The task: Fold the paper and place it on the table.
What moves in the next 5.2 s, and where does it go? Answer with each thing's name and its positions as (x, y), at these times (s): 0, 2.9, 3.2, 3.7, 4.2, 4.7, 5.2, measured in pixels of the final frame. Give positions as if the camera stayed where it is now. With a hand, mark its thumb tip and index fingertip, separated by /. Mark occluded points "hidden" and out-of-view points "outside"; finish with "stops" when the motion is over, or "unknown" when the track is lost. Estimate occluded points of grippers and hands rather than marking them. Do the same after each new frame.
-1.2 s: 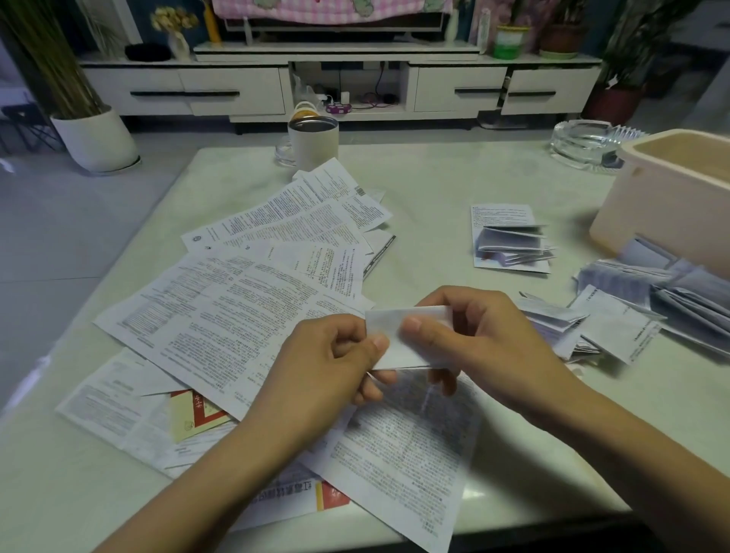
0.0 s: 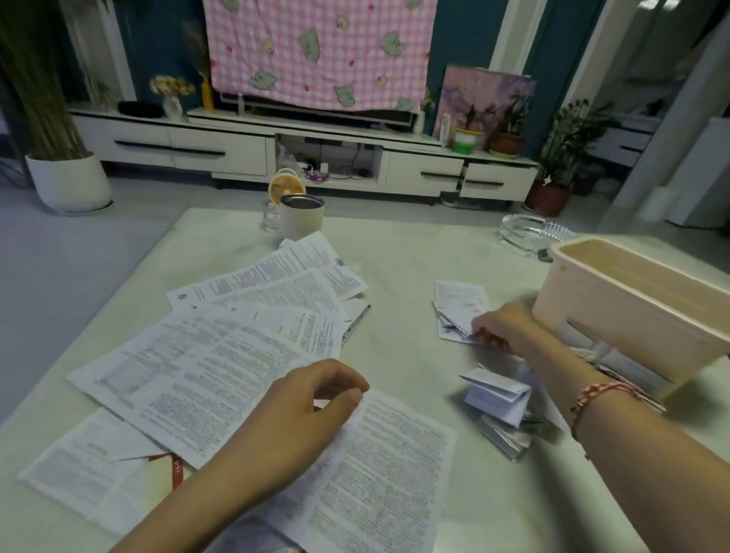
long white printed leaflet: (262, 401) (327, 413) (310, 396) (278, 425) (295, 411) (323, 396) (351, 371)
left hand: (361, 385)/(375, 386) (282, 402)/(302, 393) (265, 410)/(273, 403) (226, 393)/(196, 368) (264, 408)/(275, 381) (253, 413)/(269, 407) (330, 377)/(336, 382)
right hand: (477, 335)/(481, 339) (415, 313)/(377, 338) (360, 404)/(360, 380) (320, 504)/(302, 420) (320, 539)/(301, 410) (365, 422)/(355, 403) (370, 374)/(380, 322)

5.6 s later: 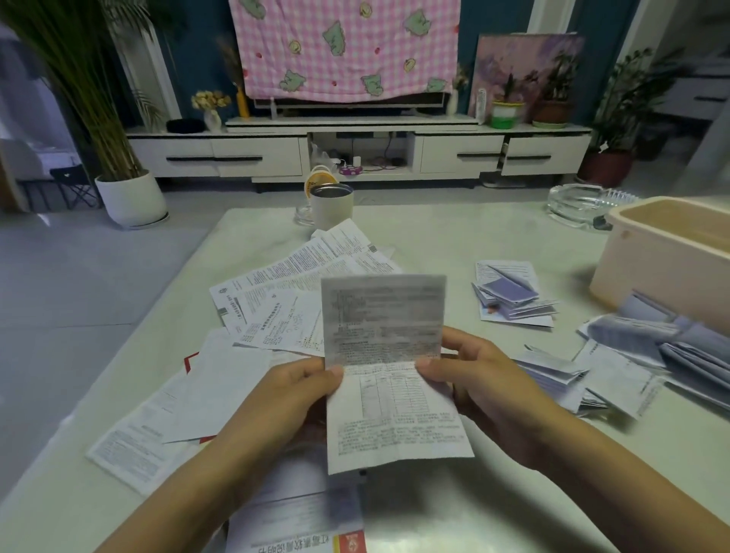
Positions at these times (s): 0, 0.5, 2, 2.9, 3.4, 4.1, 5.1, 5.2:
long white printed leaflet: (388, 368) (380, 388) (393, 399) (513, 293) (502, 293) (514, 281) stops
white leaflet with bold title: (291, 322) (291, 322) (291, 322) (291, 322) (291, 322) (291, 322) (328, 330) (347, 342)
left hand: (342, 368)/(364, 385) (349, 369)/(363, 378) (378, 334)/(396, 347) (387, 359)/(405, 344) (364, 349)/(383, 338) (280, 331)/(299, 321) (289, 317)/(290, 318) (312, 331)/(321, 332)
right hand: (413, 366)/(389, 347) (432, 338)/(397, 330) (390, 359)/(391, 395) (510, 297)/(520, 289) (500, 307)/(498, 296) (420, 291)/(388, 278) (357, 321)/(329, 302) (373, 328)/(349, 313)

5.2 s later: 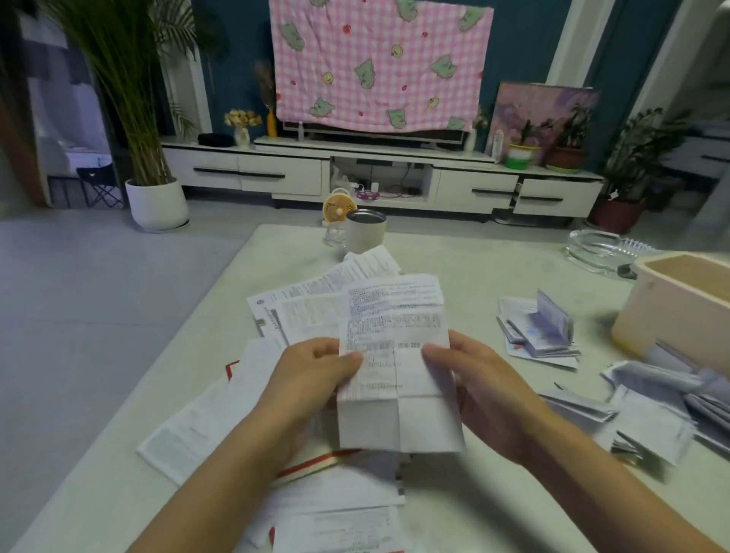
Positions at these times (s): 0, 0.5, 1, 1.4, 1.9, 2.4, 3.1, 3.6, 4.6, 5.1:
white leaflet with bold title: (397, 363) (432, 404) (428, 440) (441, 399) (441, 398) (446, 411) (538, 322) (541, 334) stops
small white densely printed leaflet: (310, 316) (310, 316) (310, 316) (310, 316) (310, 316) (310, 316) (310, 316) (310, 316) (310, 316) (328, 316)
left hand: (362, 349)/(369, 351) (401, 352)/(413, 366) (406, 364)/(413, 363) (455, 395)/(464, 401) (429, 356)/(453, 385) (441, 372)/(451, 405) (411, 373)/(433, 379) (412, 375)/(432, 381) (283, 357)/(301, 352) (294, 359)/(311, 354)
right hand: (419, 352)/(396, 335) (467, 387)/(454, 396) (427, 411)/(421, 359) (451, 377)/(445, 341) (464, 383)/(458, 380) (442, 386)/(458, 402) (554, 314)/(552, 310) (558, 340)/(562, 350) (334, 369)/(347, 371) (330, 374)/(324, 339)

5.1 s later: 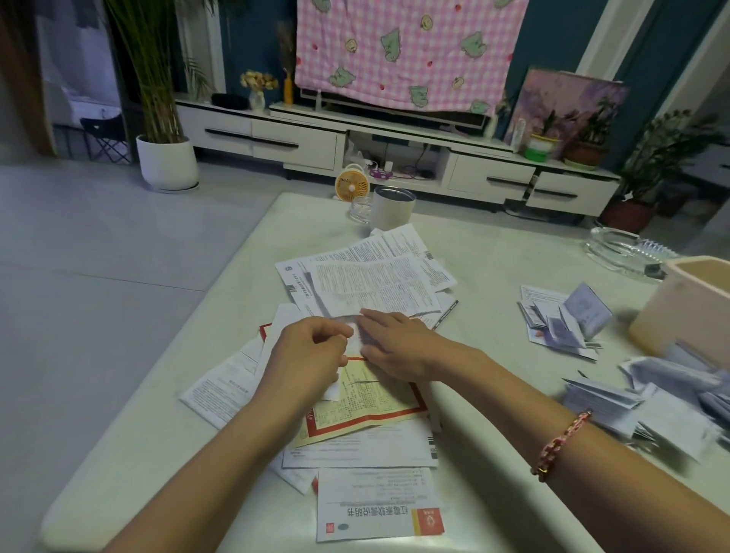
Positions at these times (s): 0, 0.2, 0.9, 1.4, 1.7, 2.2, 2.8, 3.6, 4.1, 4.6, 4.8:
small white densely printed leaflet: (373, 287) (367, 261) (396, 329) (445, 363) (453, 372) (469, 371) (473, 382) (477, 371) (479, 395) (467, 380) (547, 311)
left hand: (336, 326)/(353, 323) (344, 310)/(352, 320) (376, 318)/(394, 314) (425, 354)/(412, 313) (430, 353)/(445, 342) (455, 354)/(468, 363) (449, 351)/(456, 359) (450, 349)/(457, 365) (464, 362)/(474, 373) (460, 335)/(464, 352) (439, 325)/(446, 331)
right hand: (360, 345)/(353, 311) (372, 306)/(372, 268) (459, 343)/(457, 316) (472, 355)/(466, 331) (469, 360)/(470, 351) (488, 352)/(489, 318) (465, 377)/(447, 371) (456, 394)/(454, 388) (471, 368)/(470, 382) (470, 372)/(469, 384) (563, 311)/(564, 325)

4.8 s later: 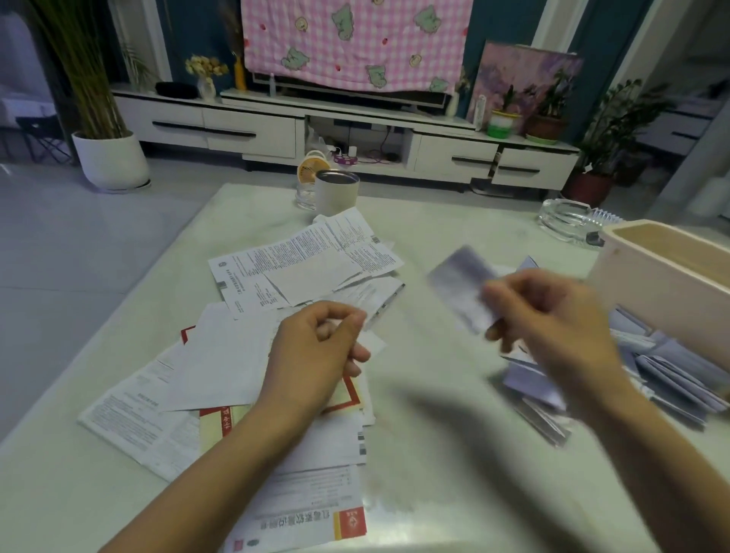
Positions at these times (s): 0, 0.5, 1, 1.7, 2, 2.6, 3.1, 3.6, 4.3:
small white densely printed leaflet: (465, 288) (508, 315) (513, 311) (521, 305) (521, 305) (521, 305) (521, 305) (521, 305) hidden
yellow red-bordered leaflet with white back: (220, 359) (220, 359) (220, 359) (239, 320) (298, 343) (346, 349) (373, 321) (412, 334) (517, 273)
left hand: (360, 312)/(367, 318) (367, 342)/(383, 335) (312, 341)/(272, 293) (235, 330)/(248, 335) (288, 305)/(306, 310) (315, 321)/(319, 331) (359, 310)/(336, 294) (388, 338)/(402, 336) (372, 335)/(391, 342)
right hand: (484, 287)/(484, 302) (509, 322)/(527, 329) (474, 278)/(484, 283) (352, 358)/(373, 363) (312, 315)/(338, 259) (356, 328)/(347, 330) (383, 312)/(396, 286) (414, 330)/(405, 327) (540, 284)/(537, 279)

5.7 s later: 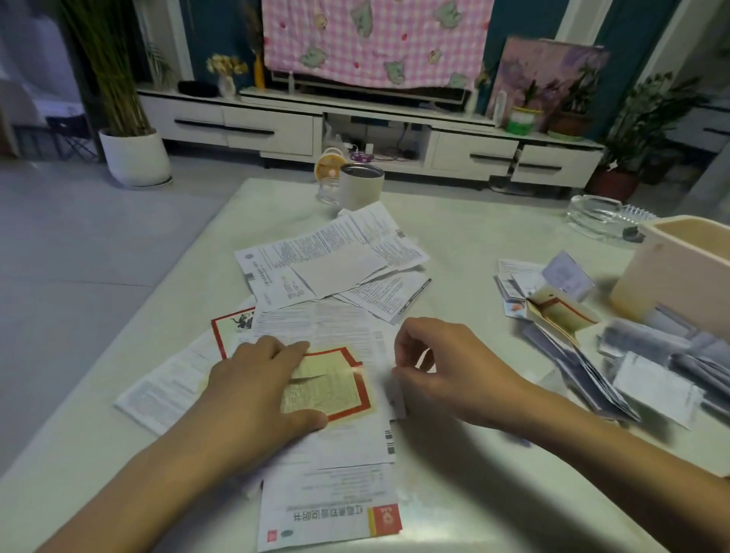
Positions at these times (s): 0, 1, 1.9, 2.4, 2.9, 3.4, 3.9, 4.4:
torn yellow red-bordered leaflet: (314, 388) (371, 369) (420, 294) (425, 319) (443, 360) (426, 343) (425, 356) (403, 340)
left hand: (337, 400)/(319, 317) (350, 302)/(383, 319) (375, 291)/(391, 306) (415, 303)/(414, 326) (380, 322)/(409, 334) (387, 335)/(397, 303) (394, 326)/(404, 329) (350, 297)/(399, 310)
right hand: (396, 366)/(399, 365) (356, 372)/(367, 338) (414, 319)/(409, 324) (396, 333)/(429, 356) (400, 317)/(434, 339) (422, 320)/(416, 308) (434, 331)/(405, 316) (404, 352)/(402, 336)

